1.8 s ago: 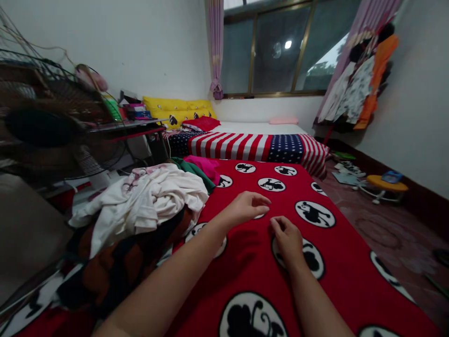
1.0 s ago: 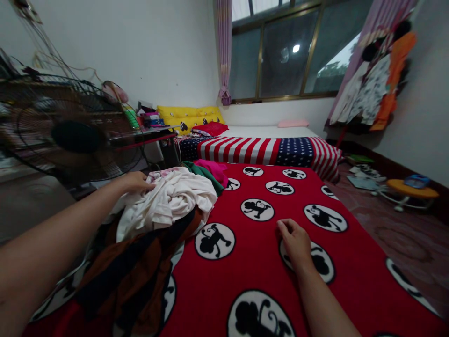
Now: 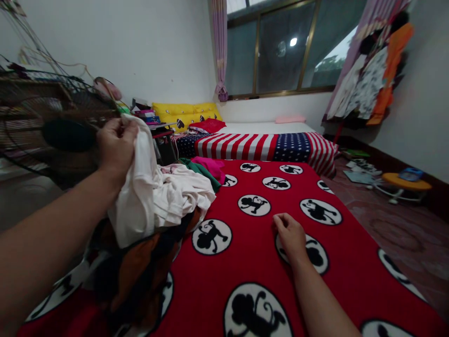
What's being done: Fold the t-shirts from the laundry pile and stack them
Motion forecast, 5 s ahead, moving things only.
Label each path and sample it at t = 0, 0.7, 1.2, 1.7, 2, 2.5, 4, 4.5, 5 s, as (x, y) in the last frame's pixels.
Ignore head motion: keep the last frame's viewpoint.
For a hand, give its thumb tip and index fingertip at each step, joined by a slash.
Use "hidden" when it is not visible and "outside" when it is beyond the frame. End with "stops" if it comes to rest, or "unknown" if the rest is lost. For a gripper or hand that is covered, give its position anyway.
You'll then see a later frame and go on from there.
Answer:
white t-shirt with blue print: (151, 187) (165, 201) (165, 201) (165, 201) (168, 202) (229, 138) (263, 220) stops
plain white garment: hidden hidden hidden hidden hidden (165, 228) (155, 213) (151, 205) (157, 215)
brown and navy striped garment: (140, 271) (144, 296) (170, 295) (137, 294) (144, 282) stops
left hand: (145, 129)/(143, 129) (178, 257)/(182, 251) (172, 278)/(188, 282) (146, 268)/(146, 267) (142, 219)/(145, 210) (240, 99)/(245, 89) (201, 221)/(214, 202) (142, 171)/(145, 156) (166, 190)/(163, 180)
right hand: (275, 216)/(273, 221) (275, 216)/(273, 221) (274, 217)/(273, 221) (274, 216)/(273, 221) (275, 216)/(273, 221) (276, 216)/(274, 219) (287, 214)/(281, 206) (291, 213)/(290, 207) (289, 213)/(287, 206)

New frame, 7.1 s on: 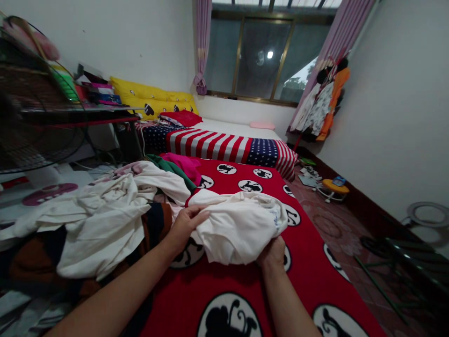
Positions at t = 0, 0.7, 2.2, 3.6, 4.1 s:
white t-shirt with blue print: (239, 225) (220, 224) (235, 237) (225, 219) (225, 215)
left hand: (212, 214)/(213, 213) (193, 203)/(197, 196) (201, 209)/(198, 210) (179, 192)/(180, 184) (206, 265)/(220, 223)
right hand: (271, 221)/(264, 212) (254, 220)/(255, 218) (300, 215)/(303, 216) (282, 216)/(287, 217) (252, 249)/(249, 224)

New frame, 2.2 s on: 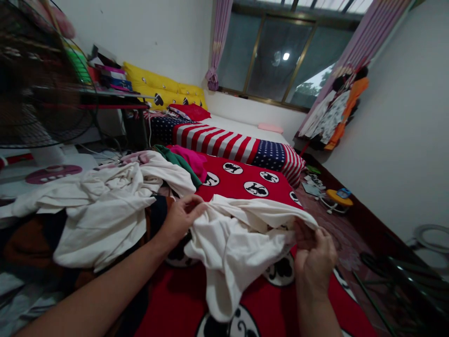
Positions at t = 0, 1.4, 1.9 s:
white t-shirt with blue print: (242, 242) (232, 221) (231, 216)
left hand: (208, 208)/(204, 208) (187, 187)/(187, 179) (208, 267)/(226, 225)
right hand: (314, 227)/(315, 228) (292, 225)/(296, 226) (256, 255)/(254, 228)

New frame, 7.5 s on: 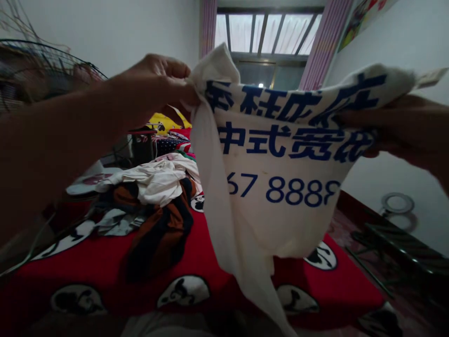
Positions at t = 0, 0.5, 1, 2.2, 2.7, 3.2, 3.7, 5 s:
white t-shirt with blue print: (274, 168) (244, 206) (247, 206) (238, 223) stops
left hand: (200, 105)/(207, 100) (216, 176)/(217, 163) (213, 260)/(225, 238) (182, 251)/(187, 243) (235, 207)/(230, 196) (230, 205)/(225, 193) (235, 210)/(231, 198) (236, 208)/(234, 195)
right hand: (332, 122)/(330, 121) (267, 194)/(267, 186) (307, 238)/(289, 221) (324, 262)/(311, 255) (265, 208)/(268, 201) (268, 209)/(274, 203) (259, 210)/(265, 202) (257, 208)/(262, 199)

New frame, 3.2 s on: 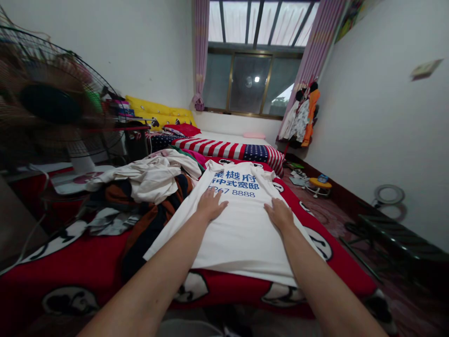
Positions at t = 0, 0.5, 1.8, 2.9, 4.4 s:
left hand: (228, 201)/(222, 189) (232, 205)/(228, 193) (233, 204)/(231, 191) (231, 199)/(229, 187) unknown
right hand: (265, 204)/(271, 197) (256, 204)/(263, 197) (254, 203)/(260, 194) (255, 202)/(260, 192) (297, 207)/(296, 208)

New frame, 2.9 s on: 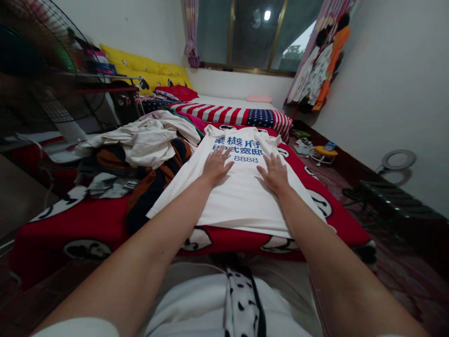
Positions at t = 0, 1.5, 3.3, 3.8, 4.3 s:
white t-shirt with blue print: (240, 182) (242, 189) hidden (243, 169) (243, 170)
right hand: (259, 168)/(264, 157) (302, 171)/(300, 173) unknown

